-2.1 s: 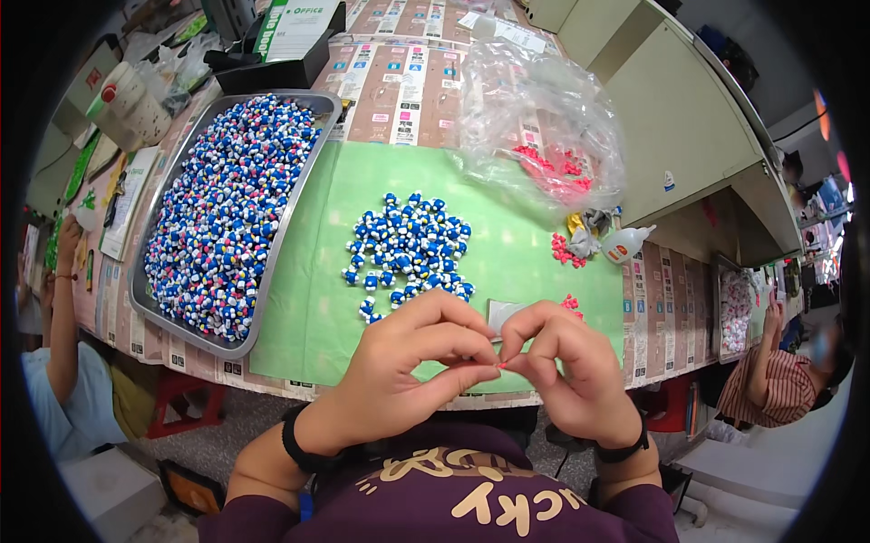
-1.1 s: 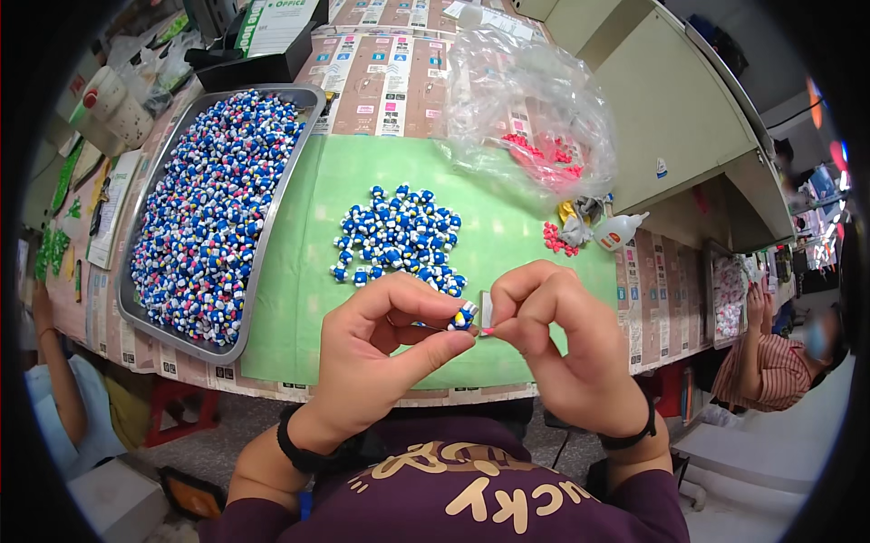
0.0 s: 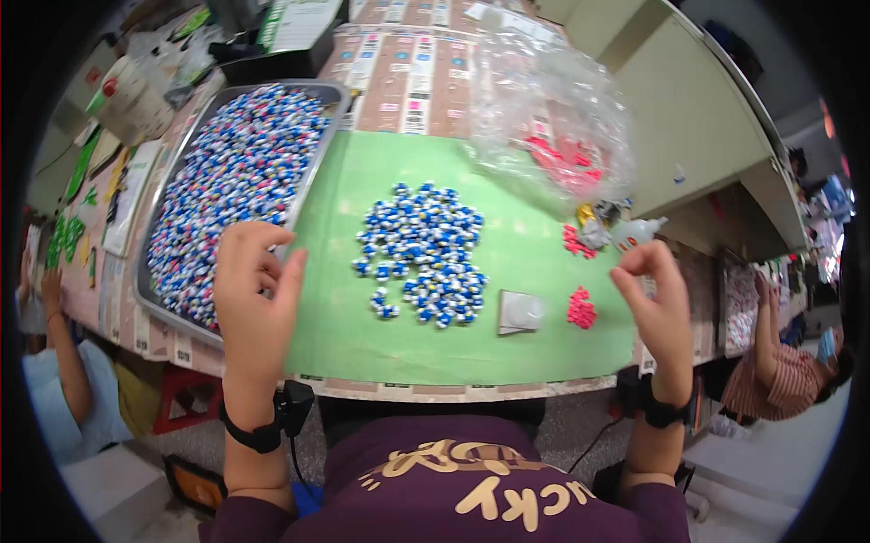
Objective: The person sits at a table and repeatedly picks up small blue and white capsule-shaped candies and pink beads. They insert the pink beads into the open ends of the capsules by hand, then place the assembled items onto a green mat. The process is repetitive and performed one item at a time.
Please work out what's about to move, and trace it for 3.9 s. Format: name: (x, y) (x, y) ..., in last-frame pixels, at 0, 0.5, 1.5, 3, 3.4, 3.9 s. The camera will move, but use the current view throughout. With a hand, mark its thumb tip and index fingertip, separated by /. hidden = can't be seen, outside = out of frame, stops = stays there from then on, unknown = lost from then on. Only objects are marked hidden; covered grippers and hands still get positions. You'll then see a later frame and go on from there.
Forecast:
blue and white capsule: (363, 269) (367, 275) hidden (519, 311) (409, 304) hidden
left hand: (297, 258)/(291, 243) (355, 285)/(361, 271) (498, 343)/(502, 329) (504, 336)/(504, 311) (406, 319)/(396, 313) (278, 280)/(288, 233)
right hand: (617, 274)/(631, 270) (587, 284)/(593, 279) (517, 338)/(548, 334) (523, 323)/(555, 338) (556, 321)/(597, 296) (631, 283)/(652, 284)

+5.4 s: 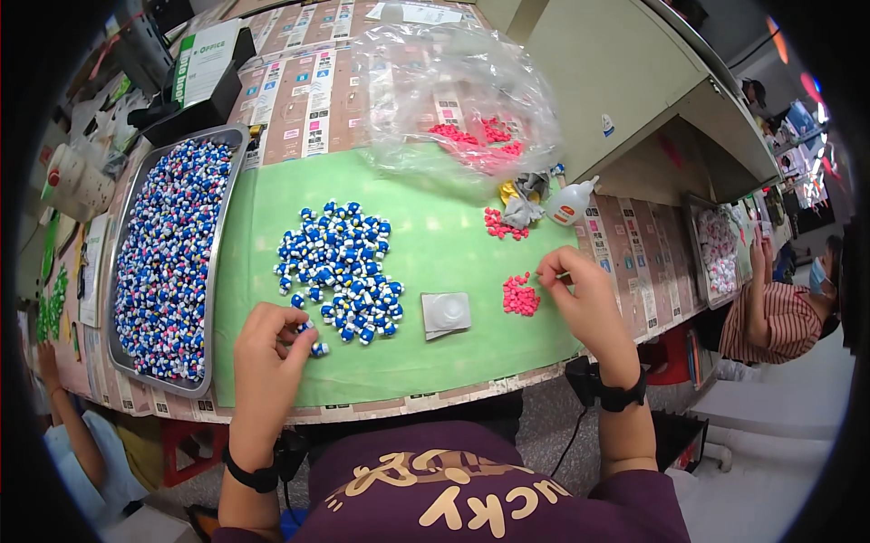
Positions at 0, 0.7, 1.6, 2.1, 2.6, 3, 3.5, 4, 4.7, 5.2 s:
blue and white capsule: (302, 329) hidden (374, 333) (362, 322) (381, 332) (271, 328) hidden hidden hidden hidden
pink bead: (537, 276) (475, 347) (462, 294) (454, 298) (396, 333) hidden hidden hidden hidden hidden
left hand: (309, 333)/(301, 322) (408, 366)/(420, 345) (384, 347)/(392, 318) (368, 344)/(363, 310) (390, 354)/(378, 326) (276, 346)/(258, 343) (282, 346)/(272, 310) (323, 359)/(319, 342) (332, 355)/(337, 334) (322, 349)/(327, 327)
right hand: (553, 280)/(552, 275) (490, 339)/(508, 339) (489, 297)/(486, 291) (475, 293)/(482, 291) (409, 336)/(439, 338) (472, 289)/(506, 273) (520, 273)/(521, 273) (514, 281)/(515, 276) (510, 266)/(516, 255) (525, 231)/(528, 224)

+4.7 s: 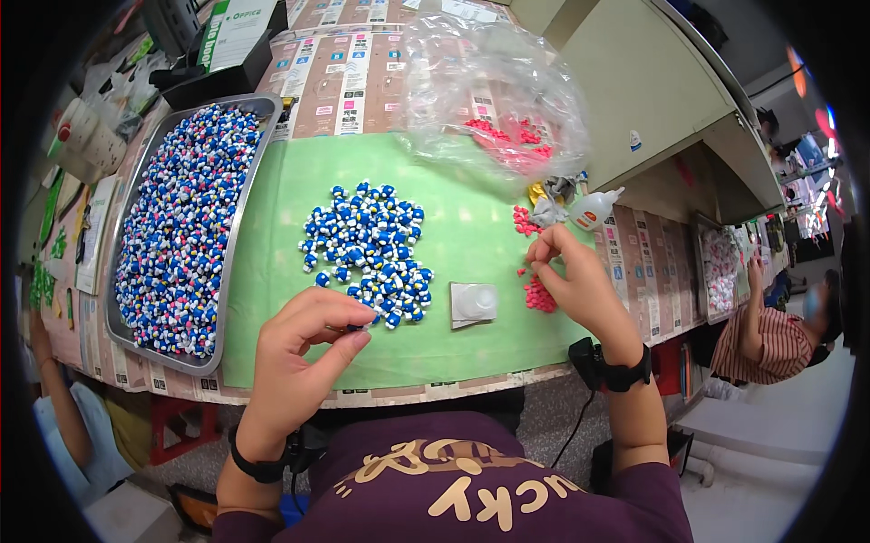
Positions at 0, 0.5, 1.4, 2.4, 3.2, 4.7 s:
blue and white capsule: (359, 324) (347, 321) hidden hidden (428, 306) hidden
pink bead: hidden (540, 232) (484, 320) (492, 292) (444, 314) hidden
left hand: (361, 337)/(369, 315) (350, 330)/(359, 307) (420, 354)/(430, 334) (392, 323)/(411, 303) (424, 330)/(419, 294) (331, 296)/(324, 287)
right hand: (534, 264)/(542, 254) (552, 232)/(556, 225) (510, 326)/(513, 325) (513, 292)/(517, 289) (458, 320)/(491, 329) (532, 289)/(535, 284)

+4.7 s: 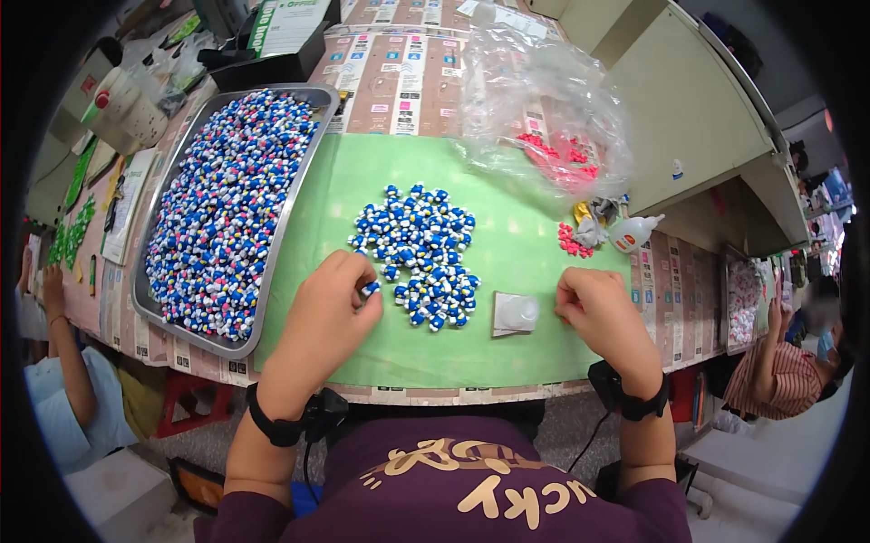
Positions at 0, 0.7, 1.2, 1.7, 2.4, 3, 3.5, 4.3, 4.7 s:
blue and white capsule: (370, 289) (366, 281) (399, 293) (439, 311) (465, 332) (485, 350) (470, 333) (446, 306) (495, 314)
pink bead: hidden hidden hidden hidden (523, 356) (514, 354) (517, 358) (521, 337) (523, 326)
left hand: (374, 293)/(368, 283) (356, 287)/(369, 267) (388, 302)/(393, 281) (433, 322)/(439, 294) (505, 364)/(520, 350) (500, 360)/(503, 350) (497, 360)/(512, 350) (443, 324)/(447, 291) (486, 336)/(478, 309)
right hand: (567, 304)/(571, 300) (584, 290)/(587, 286) (572, 297)/(574, 291) (576, 299)/(579, 296) (536, 364)/(552, 368) (524, 364)/(549, 367) (526, 366)/(542, 372) (555, 306)/(551, 303) (529, 334)/(557, 346)

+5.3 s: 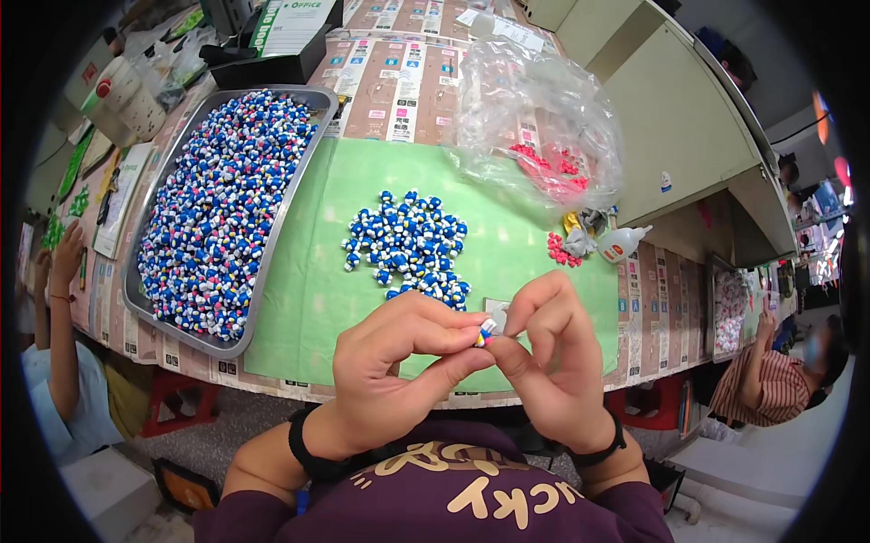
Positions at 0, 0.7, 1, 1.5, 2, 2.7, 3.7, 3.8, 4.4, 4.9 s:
blue and white capsule: (352, 261) (352, 261) (349, 262) (358, 292) (490, 345) hidden (481, 325) (482, 325) hidden hidden
pink bead: hidden hidden hidden hidden (523, 350) (527, 306) (485, 331) (484, 332) hidden hidden
left hand: (476, 359)/(471, 342) (326, 264)/(323, 242) (348, 271)/(348, 252) (361, 301)/(357, 289) (508, 362)/(512, 350) (453, 335)/(473, 310) (472, 350)/(471, 326) (469, 351)/(471, 328) (225, 248)/(215, 235) (388, 306)/(391, 292)
right hand: (486, 345)/(529, 351) (598, 296)/(607, 294) (585, 307)/(588, 301) (568, 299)/(570, 299) (538, 354)/(548, 360) (550, 307)/(544, 305) (487, 336)/(521, 344) (485, 339)/(521, 344) (607, 293)/(624, 297) (581, 299)/(583, 296)

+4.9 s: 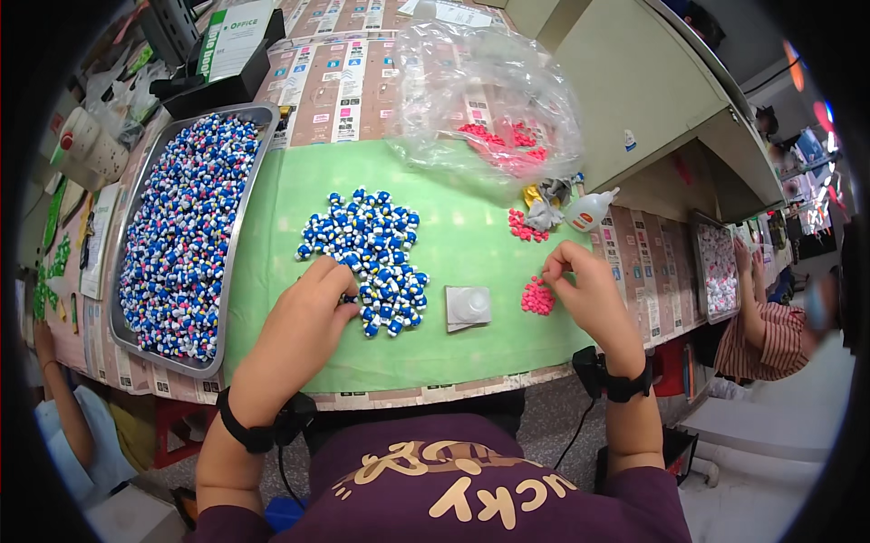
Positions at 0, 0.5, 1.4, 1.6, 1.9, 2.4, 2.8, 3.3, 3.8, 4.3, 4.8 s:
blue and white capsule: (348, 297) (328, 305) (387, 340) (402, 349) (378, 372) (412, 308) (419, 309) (234, 293) hidden hidden hidden
blue and white capsule: hidden hidden hidden hidden hidden hidden hidden (339, 320) (345, 318) (335, 301) (414, 350)
pink bead: hidden hidden hidden (485, 300) (479, 295) (459, 318) (424, 316) hidden hidden hidden hidden
pink bead: hidden hidden hidden hidden hidden hidden hidden hidden hidden (540, 280) (454, 351)
left hand: (350, 308)/(350, 294) (341, 310)/(349, 296) (436, 353)/(446, 354) (398, 359)/(416, 344) (374, 381)/(388, 368) (406, 330)/(407, 296) (417, 336)/(409, 308) (238, 304)/(222, 300) (344, 323)/(341, 302) (349, 314)/(348, 304) (442, 359)/(449, 352)
right hand: (554, 275)/(556, 271) (543, 274)/(549, 273) (463, 380)/(476, 381) (508, 313)/(510, 314) (508, 295)/(502, 293) (466, 315)/(505, 324) (428, 321)/(464, 336) (509, 290)/(555, 272) (565, 268)/(569, 262) (553, 281)/(559, 276) (470, 357)/(491, 361)

